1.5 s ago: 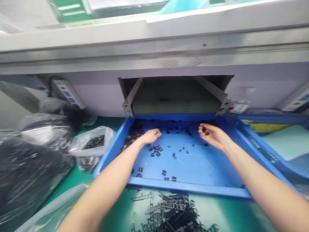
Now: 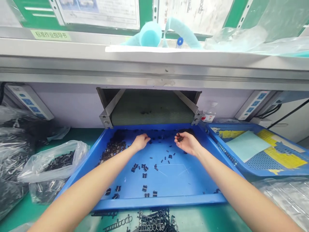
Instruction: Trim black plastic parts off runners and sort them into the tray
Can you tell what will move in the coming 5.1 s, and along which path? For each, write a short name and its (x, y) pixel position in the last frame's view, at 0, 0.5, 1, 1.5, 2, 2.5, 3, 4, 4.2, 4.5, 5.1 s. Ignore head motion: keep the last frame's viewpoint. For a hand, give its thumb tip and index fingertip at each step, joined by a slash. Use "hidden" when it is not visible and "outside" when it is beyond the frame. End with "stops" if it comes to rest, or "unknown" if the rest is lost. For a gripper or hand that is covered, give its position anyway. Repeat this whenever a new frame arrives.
handful of black plastic clips: hidden (134, 138) (135, 137) (135, 136) (136, 135) (130, 137) (122, 140) hidden hidden hidden hidden
handful of black plastic clips: (180, 138) hidden hidden hidden (161, 144) hidden hidden hidden (172, 146) (169, 147) (162, 148)
left hand: (150, 139)/(149, 140) (139, 134)/(138, 135) (144, 135)/(142, 134) (141, 137)/(140, 137) (144, 134)/(143, 137) (148, 148)/(147, 148) (129, 133)/(130, 138) (136, 145)/(131, 155) (137, 167)/(134, 165) (135, 171)/(136, 168) (140, 161)/(134, 169)
right hand: (175, 132)/(172, 136) (154, 136)/(155, 135) (158, 135)/(159, 136) (151, 139)/(151, 138) (153, 141)/(154, 143) (153, 143)/(155, 148) (169, 156)/(173, 157) (162, 150)/(162, 151) (168, 141)/(166, 144) (146, 162)/(148, 162) (145, 162)/(146, 163)

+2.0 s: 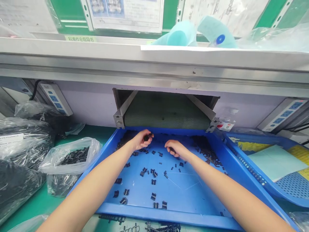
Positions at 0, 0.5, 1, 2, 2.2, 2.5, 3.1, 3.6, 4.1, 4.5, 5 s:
handful of black plastic clips: (147, 137) (141, 139) (134, 142) hidden hidden hidden hidden hidden hidden (138, 154) (77, 161)
handful of black plastic clips: (172, 150) hidden hidden hidden (186, 154) (182, 154) (175, 155) (169, 155) hidden hidden hidden
left hand: (155, 137)/(154, 140) (158, 153)/(157, 152) (141, 135)/(141, 141) (148, 148)/(142, 159) (147, 172)/(144, 169) (145, 176)/(145, 173) (151, 165)/(144, 174) (151, 183)/(152, 186) (157, 186)/(159, 186) (145, 148)/(145, 151) (88, 148)/(90, 153)
right hand: (164, 145)/(164, 148) (164, 147)/(166, 153) (181, 164)/(186, 165) (174, 156)/(173, 157) (182, 148)/(179, 150) (157, 168)/(158, 168) (155, 168)/(156, 169) (163, 148)/(165, 149) (163, 175)/(166, 178) (154, 196)/(151, 192) (150, 167)/(149, 167)

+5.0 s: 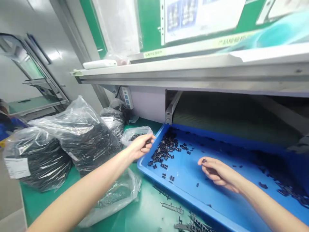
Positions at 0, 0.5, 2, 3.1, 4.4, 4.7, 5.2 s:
handful of black plastic clips: (148, 141) (131, 135) hidden hidden hidden hidden hidden
left hand: (153, 134)/(155, 138) (136, 122)/(137, 124) (124, 127)/(125, 121) (128, 132)/(128, 130) (173, 148)/(173, 144) (172, 168)/(171, 164) (189, 138)/(189, 135)
right hand: (201, 165)/(200, 165) (143, 122)/(142, 125) (140, 132)/(143, 130) (134, 150)/(139, 143) (172, 152)/(171, 145) (181, 177)/(176, 169) (196, 143)/(196, 141)

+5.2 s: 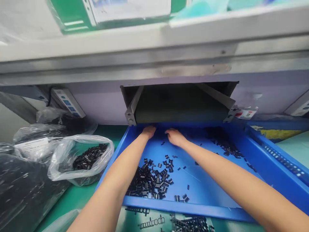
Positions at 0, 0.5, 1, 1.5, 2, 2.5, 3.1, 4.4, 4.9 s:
handful of small black plastic parts: hidden hidden hidden hidden (190, 154) (189, 153) (188, 152) (179, 160) (182, 154)
left hand: (157, 135)/(156, 131) (162, 155)/(158, 153) (172, 170)/(171, 165) (171, 157)/(171, 159) (168, 148)/(164, 153) (165, 156)/(162, 160) (165, 174)/(170, 173) (171, 152)/(170, 151) (170, 167)/(169, 164)
right hand: (164, 138)/(163, 136) (169, 165)/(167, 162) (174, 157)/(175, 158) (179, 161)/(182, 161) (184, 152)/(181, 155) (175, 167)/(176, 166) (180, 145)/(183, 150) (169, 150)/(174, 156) (176, 147)/(176, 151)

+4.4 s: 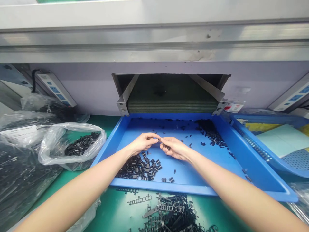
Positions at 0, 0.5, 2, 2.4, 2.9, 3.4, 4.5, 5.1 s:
handful of small black plastic parts: (167, 148) (170, 142) hidden hidden (171, 141) hidden hidden (166, 132)
left hand: (160, 140)/(160, 139) (158, 153)/(158, 151) (145, 142)/(145, 146) (151, 153)/(150, 150) (146, 126)/(146, 135) (149, 139)/(148, 138) (145, 145)/(143, 145) (144, 136)/(139, 139)
right hand: (158, 138)/(162, 144) (164, 136)/(165, 140) (166, 148)/(165, 151) (162, 152)/(162, 152) (166, 137)/(166, 138) (156, 142)/(157, 142) (154, 137)/(154, 136) (161, 127)/(157, 132)

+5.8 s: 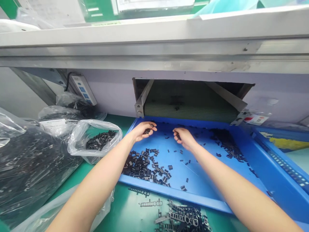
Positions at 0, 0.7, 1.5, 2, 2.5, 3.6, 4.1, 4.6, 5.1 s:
white printed paper label: hidden hidden hidden hidden (150, 33) (150, 33) (139, 30) outside (220, 27)
left hand: (152, 129)/(155, 128) (159, 132)/(156, 134) (161, 137)/(158, 138) (158, 133)/(152, 141) (83, 127)/(87, 133) (115, 154)/(122, 148) unknown
right hand: (170, 130)/(171, 132) (171, 145)/(172, 142) (217, 154)/(218, 153) unknown

